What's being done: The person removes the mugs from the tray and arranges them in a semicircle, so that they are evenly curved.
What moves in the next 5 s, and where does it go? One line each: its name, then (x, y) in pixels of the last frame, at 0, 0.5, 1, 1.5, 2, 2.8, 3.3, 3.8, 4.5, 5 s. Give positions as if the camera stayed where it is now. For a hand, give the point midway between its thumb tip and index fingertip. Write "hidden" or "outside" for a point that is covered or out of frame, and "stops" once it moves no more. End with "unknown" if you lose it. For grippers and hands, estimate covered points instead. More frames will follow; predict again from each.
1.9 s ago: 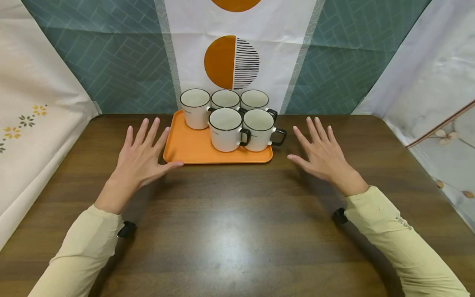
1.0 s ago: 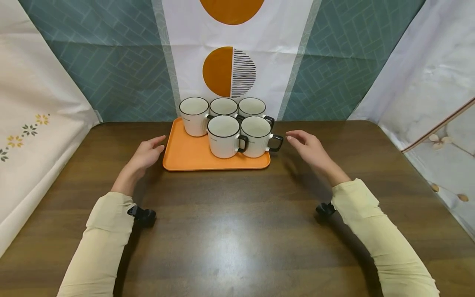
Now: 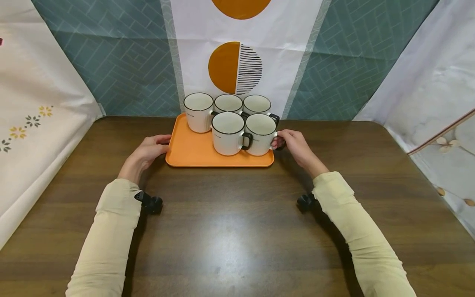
white mug with black handle: (260, 134) (260, 134) (260, 134) (261, 132) (270, 127) (296, 96) (301, 100) (297, 112) (296, 116) (296, 116)
right hand: (274, 136) (275, 137) (276, 138) (277, 135) (289, 131) (320, 98) (319, 101) (310, 115) (305, 121) (315, 110)

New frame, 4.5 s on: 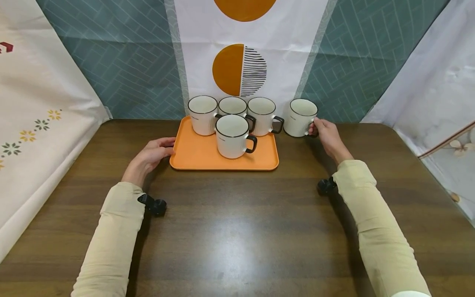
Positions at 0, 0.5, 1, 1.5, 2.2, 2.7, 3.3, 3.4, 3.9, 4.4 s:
white mug with black handle: (232, 136) (232, 136) (232, 136) (232, 136) (232, 136) (232, 136) (234, 137) (235, 137) (236, 138) (250, 124)
right hand: (311, 122) (321, 112) (311, 109) (276, 127) (246, 137) (242, 140) (248, 143) (248, 144) (251, 145) (267, 131)

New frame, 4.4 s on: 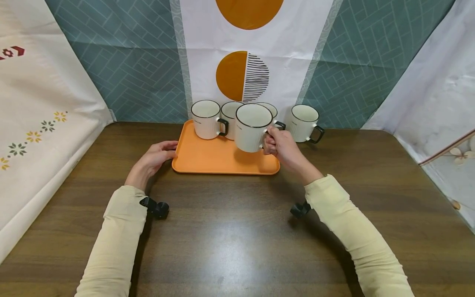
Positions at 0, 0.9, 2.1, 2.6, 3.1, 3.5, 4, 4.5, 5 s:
white mug with black handle: (252, 128) (306, 89) (341, 122) (333, 128) stops
right hand: (270, 135) (328, 94) (353, 129) (343, 135) (342, 138) (343, 139) (342, 140) (339, 138) (345, 135)

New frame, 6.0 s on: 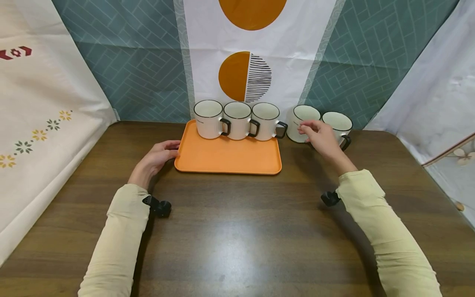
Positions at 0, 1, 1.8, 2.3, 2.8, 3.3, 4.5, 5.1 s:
white mug with black handle: (265, 121) (265, 122) (265, 122) (266, 121) (277, 113) (297, 105) (384, 111) (373, 139)
right hand: (300, 124) (276, 125) (275, 127) (277, 125) (292, 118) (317, 109) (412, 118) (397, 144)

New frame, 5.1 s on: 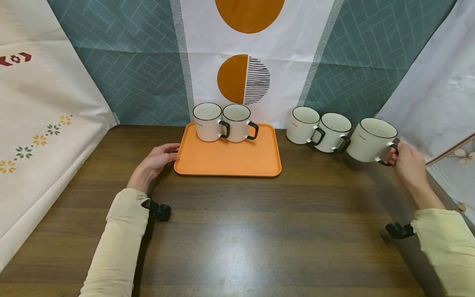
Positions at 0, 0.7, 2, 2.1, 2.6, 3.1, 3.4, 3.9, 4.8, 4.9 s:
white mug with black handle: (372, 140) (361, 151) (355, 153) (355, 153) stops
right hand: (396, 146) (380, 159) (357, 165) (359, 165) (377, 148) (340, 126) (298, 128) (266, 126) (245, 125) (245, 126)

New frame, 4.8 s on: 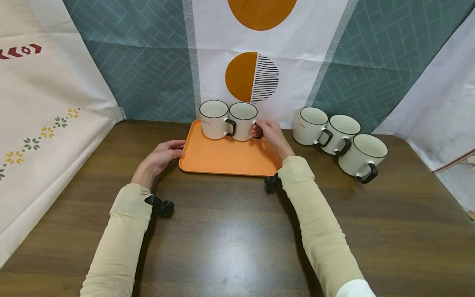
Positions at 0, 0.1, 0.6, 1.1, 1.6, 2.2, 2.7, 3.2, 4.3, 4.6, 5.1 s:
white mug with black handle: (243, 121) (242, 122) (245, 124) (252, 127) (264, 126) (295, 131) (346, 128) (397, 139) (398, 179) (395, 179) (387, 182)
right hand: (252, 124) (252, 124) (255, 128) (262, 131) (276, 129) (312, 135) (373, 139) (432, 151) (422, 195) (416, 196) (399, 201)

